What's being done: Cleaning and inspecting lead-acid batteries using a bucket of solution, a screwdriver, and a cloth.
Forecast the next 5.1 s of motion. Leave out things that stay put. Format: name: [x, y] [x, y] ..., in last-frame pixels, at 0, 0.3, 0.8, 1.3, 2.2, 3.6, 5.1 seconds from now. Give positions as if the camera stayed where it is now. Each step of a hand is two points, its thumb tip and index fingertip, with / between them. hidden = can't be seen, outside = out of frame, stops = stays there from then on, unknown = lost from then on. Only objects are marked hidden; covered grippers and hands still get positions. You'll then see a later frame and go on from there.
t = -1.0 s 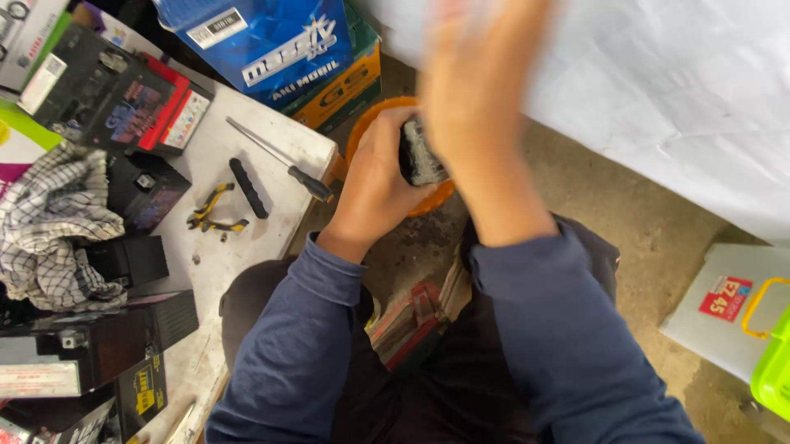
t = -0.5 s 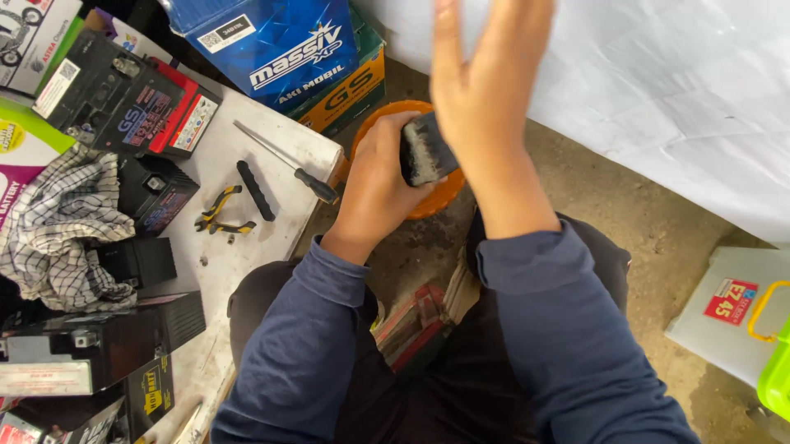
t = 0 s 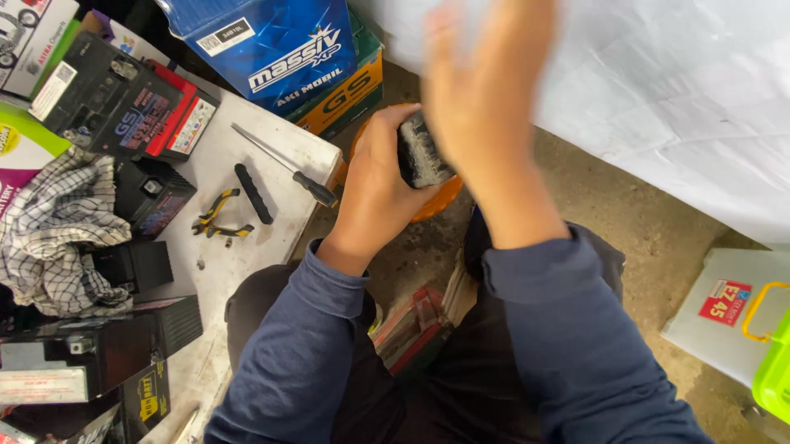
small dark grey lead-acid battery with red and white label and open cell holes: [423, 149] [404, 117] [396, 113] [414, 129] [389, 144] [368, 180] [443, 102]
left hand: [447, 180]/[418, 114] [426, 153]/[377, 100] [409, 152]/[368, 91] [426, 155]/[384, 111] [363, 157]/[375, 106] [316, 167]/[359, 151] [268, 120]/[281, 88]
right hand: [398, 48]/outside outside [572, 2]/outside [575, 7]/outside [583, 4]/outside [503, 28]/[499, 5] [425, 152]/[466, 64]

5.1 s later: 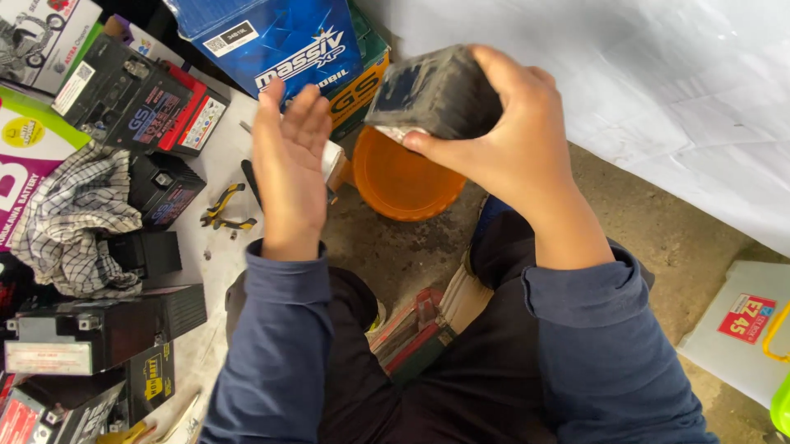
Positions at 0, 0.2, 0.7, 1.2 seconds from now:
small dark grey lead-acid battery with red and white label and open cell holes: [434, 96] [415, 103] [391, 124] [398, 128]
left hand: [270, 110]/[286, 82] [284, 115]/[338, 85] [298, 95]/[368, 82] [313, 89]/[369, 85]
right hand: [418, 145]/[457, 60] [393, 146]/[435, 66] [375, 167]/[415, 83] [408, 144]/[429, 34]

